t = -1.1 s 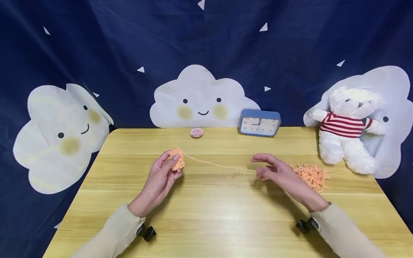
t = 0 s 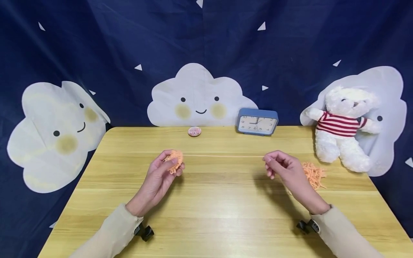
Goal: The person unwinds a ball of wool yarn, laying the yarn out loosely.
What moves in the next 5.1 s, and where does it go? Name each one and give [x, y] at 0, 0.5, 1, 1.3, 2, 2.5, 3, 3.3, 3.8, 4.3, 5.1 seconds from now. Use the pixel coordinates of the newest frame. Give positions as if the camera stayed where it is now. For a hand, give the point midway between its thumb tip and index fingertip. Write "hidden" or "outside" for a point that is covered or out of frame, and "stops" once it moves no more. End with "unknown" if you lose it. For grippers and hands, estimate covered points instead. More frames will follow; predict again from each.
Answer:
right hand: [265, 161] [290, 157] [323, 160] [336, 161] [320, 170] [314, 159] [262, 165] [235, 169] [231, 173] [253, 168] [291, 163]

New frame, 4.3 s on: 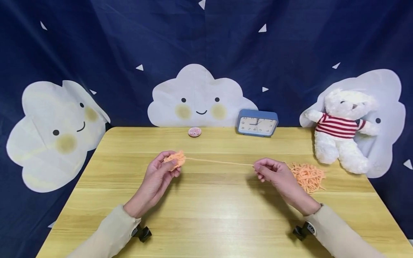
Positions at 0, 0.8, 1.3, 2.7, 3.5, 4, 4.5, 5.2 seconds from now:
small ball of orange yarn: [176, 160] [172, 161] [166, 167] [165, 160] [166, 158] [170, 160] stops
left hand: [175, 158] [169, 158] [169, 155] [163, 157] [168, 158] [169, 158] [175, 158] [171, 158]
right hand: [253, 168] [291, 164] [318, 164] [336, 167] [294, 161] [246, 163] [216, 170] [224, 169]

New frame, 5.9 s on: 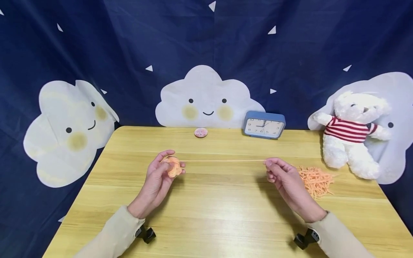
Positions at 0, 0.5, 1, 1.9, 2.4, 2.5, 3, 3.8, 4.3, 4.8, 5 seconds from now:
small ball of orange yarn: [172, 166] [168, 161] [171, 163] [168, 160] [169, 162] [169, 162] [164, 156] [168, 155] [171, 156] [177, 157] [179, 157]
left hand: [172, 159] [171, 157] [175, 156] [166, 160] [165, 158] [164, 157] [163, 155] [166, 155] [170, 157] [176, 158] [178, 159]
right hand: [265, 164] [287, 163] [306, 163] [336, 161] [347, 166] [346, 168] [332, 175] [336, 165] [284, 159] [235, 163] [223, 165]

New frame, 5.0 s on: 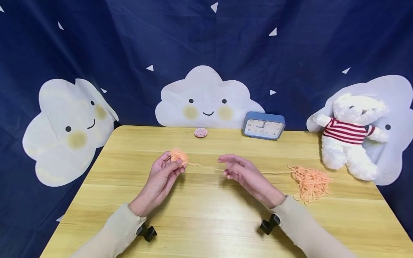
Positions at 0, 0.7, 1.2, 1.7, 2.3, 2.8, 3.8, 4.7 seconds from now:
small ball of orange yarn: [179, 157] [180, 158] [176, 157] [172, 159] [167, 160] [167, 161] [172, 162] [173, 158]
left hand: [178, 158] [179, 159] [176, 159] [172, 160] [166, 161] [165, 161] [169, 159] [169, 160]
right hand: [223, 165] [200, 169] [216, 161] [241, 155] [272, 152] [302, 155] [339, 166] [350, 174]

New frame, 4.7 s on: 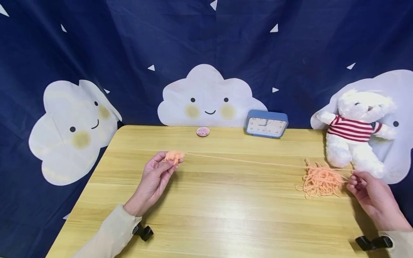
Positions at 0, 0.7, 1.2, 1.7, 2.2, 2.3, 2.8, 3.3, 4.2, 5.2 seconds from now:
small ball of orange yarn: [174, 158] [178, 159] [180, 159] [183, 159] [185, 160] [186, 160] [187, 161] [178, 162] [172, 162] [172, 160]
left hand: [170, 159] [175, 154] [176, 157] [178, 156] [180, 158] [182, 158] [182, 158] [175, 157] [168, 157] [171, 156]
right hand: [355, 173] [338, 175] [351, 171] [294, 160] [239, 168] [233, 169] [234, 171] [259, 165] [321, 164] [365, 170]

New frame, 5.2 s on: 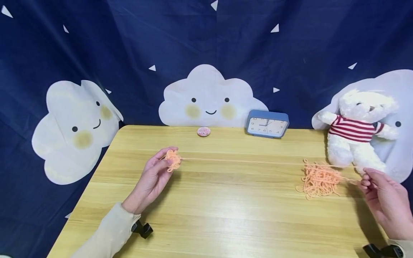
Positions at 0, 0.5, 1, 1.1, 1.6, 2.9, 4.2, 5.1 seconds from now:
small ball of orange yarn: [173, 160] [165, 155] [165, 162] [166, 163] [172, 163] [181, 161] [175, 163] [168, 160]
left hand: [172, 155] [162, 152] [159, 155] [161, 155] [172, 155] [181, 158] [172, 157] [163, 153]
right hand: [367, 170] [369, 174] [363, 173] [359, 173] [349, 171] [228, 169] [267, 165] [328, 166]

